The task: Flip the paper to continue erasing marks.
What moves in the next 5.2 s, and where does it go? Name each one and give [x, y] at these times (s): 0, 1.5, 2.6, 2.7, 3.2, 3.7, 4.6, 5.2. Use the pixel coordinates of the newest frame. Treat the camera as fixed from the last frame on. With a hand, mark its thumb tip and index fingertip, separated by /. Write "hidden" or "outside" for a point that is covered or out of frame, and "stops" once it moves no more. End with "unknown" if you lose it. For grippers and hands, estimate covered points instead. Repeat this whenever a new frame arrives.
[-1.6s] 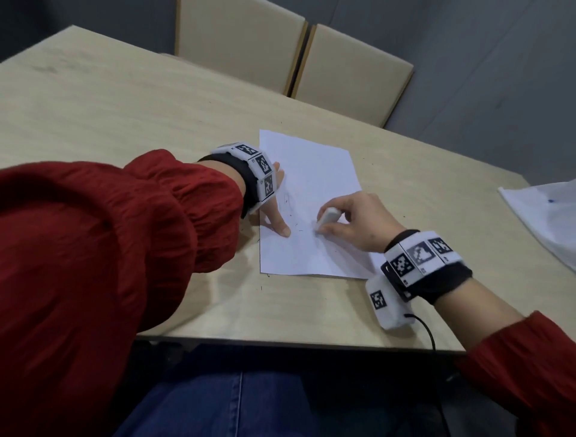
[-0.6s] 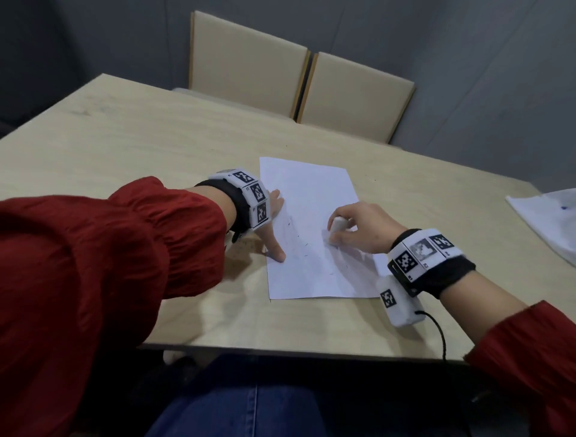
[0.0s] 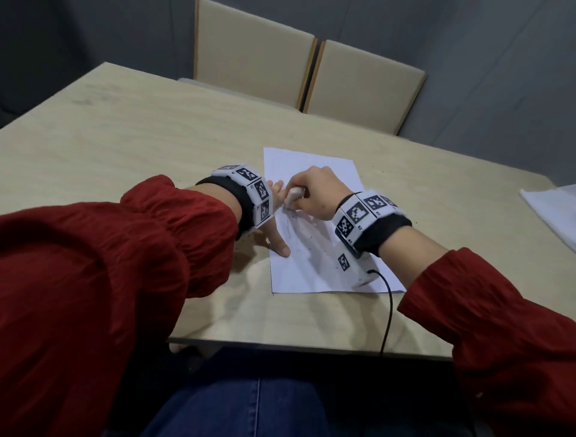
small white eraser: [293, 196] [310, 245] [301, 212] [300, 191] [296, 192] [299, 193] [303, 251] [320, 240]
left hand: [283, 251]/[293, 185] [286, 255]/[284, 183] [288, 257]/[284, 186] [289, 256]/[283, 187] [297, 242]/[280, 182] [289, 253]/[283, 187] [291, 239]/[280, 183] [285, 259]/[287, 186]
right hand: [297, 201]/[290, 204] [302, 248]/[300, 248] [295, 220]/[294, 214] [292, 199]/[293, 193] [289, 196]/[290, 192] [289, 200]/[290, 196] [300, 258]/[293, 255] [314, 250]/[307, 242]

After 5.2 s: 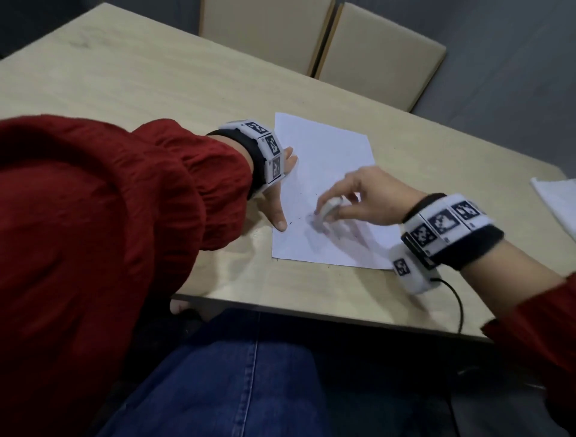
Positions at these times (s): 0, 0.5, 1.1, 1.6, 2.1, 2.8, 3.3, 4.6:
white sheet of paper: [324, 185] [324, 185] [324, 185] [331, 190] [349, 100] [395, 92] [424, 39] [361, 119]
small white eraser: [328, 209] [346, 223] [332, 176] [392, 205] [423, 128] [514, 27] outside [441, 121]
left hand: [291, 226]/[296, 154] [278, 229]/[288, 153] [274, 223]/[293, 149] [279, 219]/[288, 155] [309, 178]/[294, 106] [436, 11]/outside outside/[311, 16] [301, 102]/[307, 91]
right hand: [322, 219]/[314, 211] [343, 229]/[338, 226] [331, 180]/[324, 179] [380, 220]/[382, 216] [416, 125]/[408, 130] [510, 22]/[503, 24] outside [429, 120]/[426, 126]

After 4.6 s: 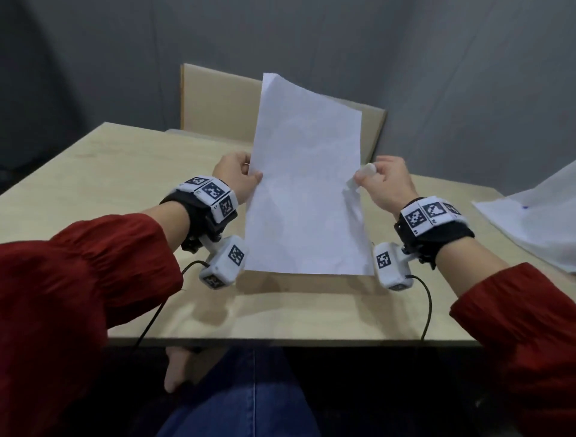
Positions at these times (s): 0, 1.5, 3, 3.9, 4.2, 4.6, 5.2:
white sheet of paper: [306, 180] [317, 236] stops
small white eraser: [364, 173] [300, 229] [331, 204] [329, 232] [331, 237] [339, 243] [336, 218]
left hand: [260, 175]/[263, 167] [299, 261]/[281, 236] [297, 263]/[288, 218] [319, 269]/[323, 219] stops
right hand: [356, 173]/[356, 178] [299, 227]/[305, 229] [328, 204]/[336, 204] [329, 236]/[328, 235] [330, 239]/[329, 238] [335, 242]/[332, 239] [332, 219]/[329, 217]

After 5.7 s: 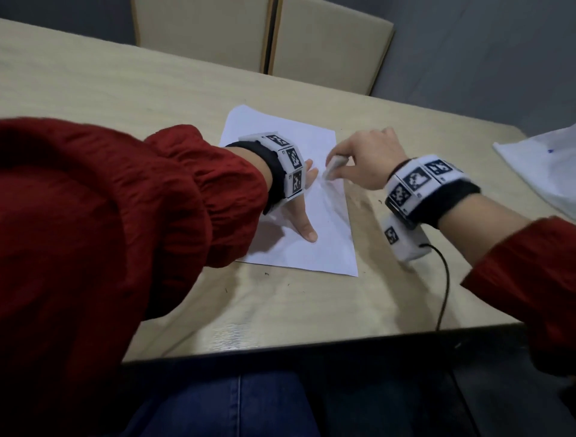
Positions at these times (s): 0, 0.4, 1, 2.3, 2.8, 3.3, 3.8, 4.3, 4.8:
white sheet of paper: [311, 196] [311, 196] [311, 196] [274, 172] [278, 169] [275, 180] [284, 201] [287, 228] [276, 220]
small white eraser: [335, 166] [338, 215] [342, 186] [336, 212] [318, 199] [321, 189] [333, 171] [296, 166] [303, 192]
left hand: [315, 237]/[311, 167] [316, 241]/[313, 163] [316, 238]/[313, 163] [245, 175]/[225, 137] unknown
right hand: [329, 170]/[326, 169] [331, 221]/[329, 217] [334, 194]/[332, 188] [330, 217]/[331, 213] [317, 203]/[323, 195] [326, 193]/[326, 184] [324, 181]/[327, 174] [294, 171]/[295, 165] [311, 200]/[305, 196]

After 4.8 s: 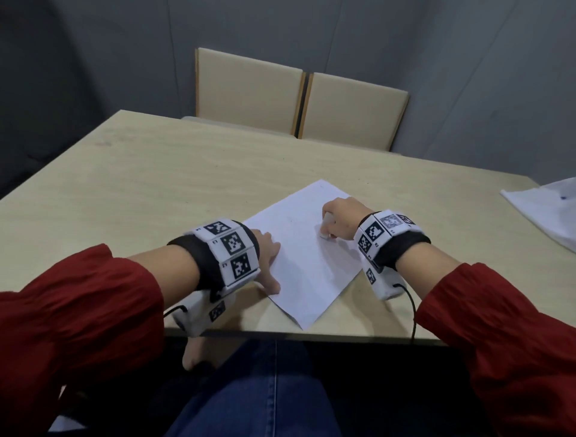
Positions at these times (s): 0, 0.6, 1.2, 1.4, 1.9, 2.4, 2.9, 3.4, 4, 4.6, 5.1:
small white eraser: [327, 224] [301, 223] [294, 219] [305, 216] [325, 217] [310, 206] [315, 229] [307, 208] [308, 214] [315, 247] [320, 252]
left hand: [279, 282]/[272, 241] [285, 288]/[256, 247] [276, 278]/[272, 223] [276, 279]/[271, 225] [280, 282]/[271, 228] [300, 263]/[298, 206] [302, 267]/[293, 206] [302, 265]/[296, 205] [306, 267]/[295, 210] [305, 266]/[290, 212] [303, 264]/[293, 206]
right hand: [333, 230]/[328, 227] [299, 228]/[305, 226] [293, 222]/[304, 226] [305, 221]/[317, 221] [327, 217]/[331, 225] [312, 210]/[308, 211] [316, 230]/[314, 234] [311, 206]/[308, 213] [308, 216]/[302, 219] [312, 250]/[306, 252] [317, 254]/[312, 256]

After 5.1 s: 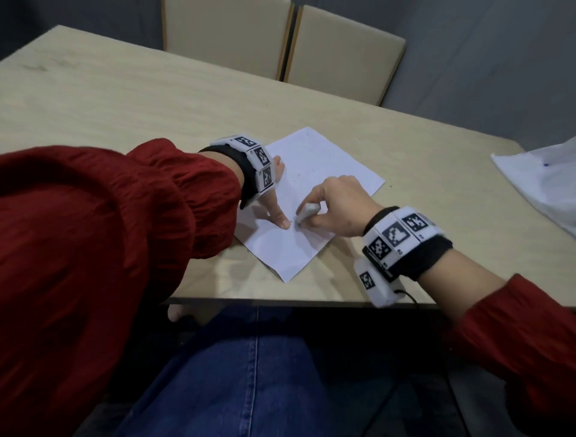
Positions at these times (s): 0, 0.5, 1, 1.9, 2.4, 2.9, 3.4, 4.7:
white sheet of paper: [297, 196] [300, 194] [297, 170] [298, 176] stops
small white eraser: [307, 213] [333, 198] [331, 148] [301, 143] [302, 136] [304, 146] [311, 163] [357, 216]
left hand: [286, 225]/[277, 160] [289, 194]/[263, 175] [257, 177]/[263, 169] [277, 187]/[271, 133] [282, 179]/[291, 133] [281, 185]/[295, 133] [281, 185]/[290, 131] [282, 182]/[289, 131]
right hand: [303, 215]/[297, 217] [330, 196]/[334, 200] [333, 153]/[325, 156] [300, 142]/[294, 144] [305, 140]/[295, 140] [304, 152]/[296, 153] [313, 165]/[303, 168] [357, 224]/[347, 222]

